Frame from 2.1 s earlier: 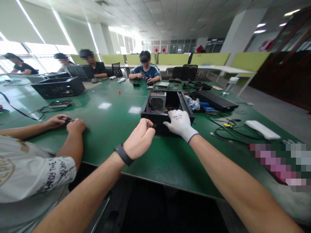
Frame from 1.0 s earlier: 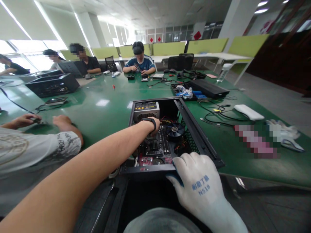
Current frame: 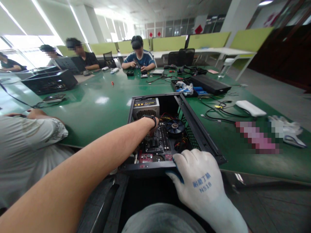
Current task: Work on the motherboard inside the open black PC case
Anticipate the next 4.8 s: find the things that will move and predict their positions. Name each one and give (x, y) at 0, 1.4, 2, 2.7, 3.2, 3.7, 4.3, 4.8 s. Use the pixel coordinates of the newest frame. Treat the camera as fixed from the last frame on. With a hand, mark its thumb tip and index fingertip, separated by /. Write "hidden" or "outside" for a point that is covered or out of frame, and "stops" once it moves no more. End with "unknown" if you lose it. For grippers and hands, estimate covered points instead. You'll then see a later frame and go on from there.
open black PC case: (165, 134) (165, 134) (166, 134) (166, 133) (160, 111) (154, 91) (153, 87) (156, 96)
left hand: (149, 138)/(152, 130) (151, 138)/(152, 130) (154, 139)/(152, 133) (166, 123)/(160, 125) (147, 91)/(143, 104) (143, 120)/(138, 129) (141, 127)/(141, 133) (138, 112)/(137, 109)
right hand: (172, 170)/(175, 161) (172, 170)/(175, 162) (172, 169)/(176, 162) (169, 170)/(177, 165) (160, 126)/(168, 120) (155, 96)/(159, 92) (155, 92)/(157, 87) (154, 106)/(160, 100)

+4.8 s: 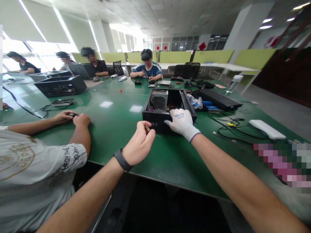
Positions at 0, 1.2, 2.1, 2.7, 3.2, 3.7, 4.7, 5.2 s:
open black PC case: (168, 110) (185, 154) (186, 153) (186, 153) (186, 154) stops
left hand: (153, 131)/(151, 126) (161, 153)/(161, 141) (159, 151)/(161, 140) (159, 151)/(161, 140) unknown
right hand: (165, 120)/(172, 115) (187, 196)/(194, 188) (188, 196)/(194, 186) (188, 197)/(195, 188) (189, 197)/(197, 190) stops

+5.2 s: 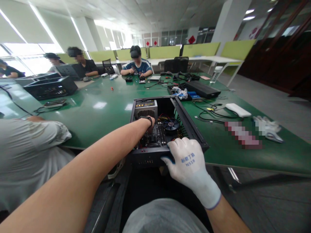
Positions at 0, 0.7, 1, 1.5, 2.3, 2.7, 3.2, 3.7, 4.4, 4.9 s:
open black PC case: (164, 129) (164, 129) (163, 130) (163, 130) (164, 130) (164, 129) (164, 129) (164, 129) (157, 115) (152, 96)
right hand: (165, 155)/(171, 151) (164, 156)/(172, 151) (164, 156)/(171, 151) (164, 156)/(171, 150) (164, 156)/(171, 150) (165, 156)/(171, 150) (164, 156)/(171, 150) (165, 156)/(171, 150) (159, 128)/(165, 123) (153, 101)/(155, 96)

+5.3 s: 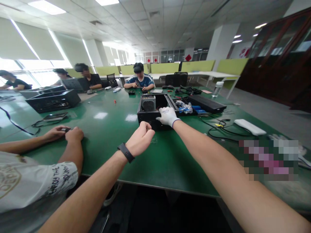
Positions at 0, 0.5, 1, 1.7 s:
open black PC case: (156, 111) (165, 129) (177, 161) (180, 169)
left hand: (151, 130)/(151, 130) (159, 126)/(158, 122) (163, 158)/(163, 150) (162, 167)/(160, 155)
right hand: (159, 117)/(161, 112) (165, 144)/(169, 137) (186, 206)/(189, 196) (190, 222)/(195, 213)

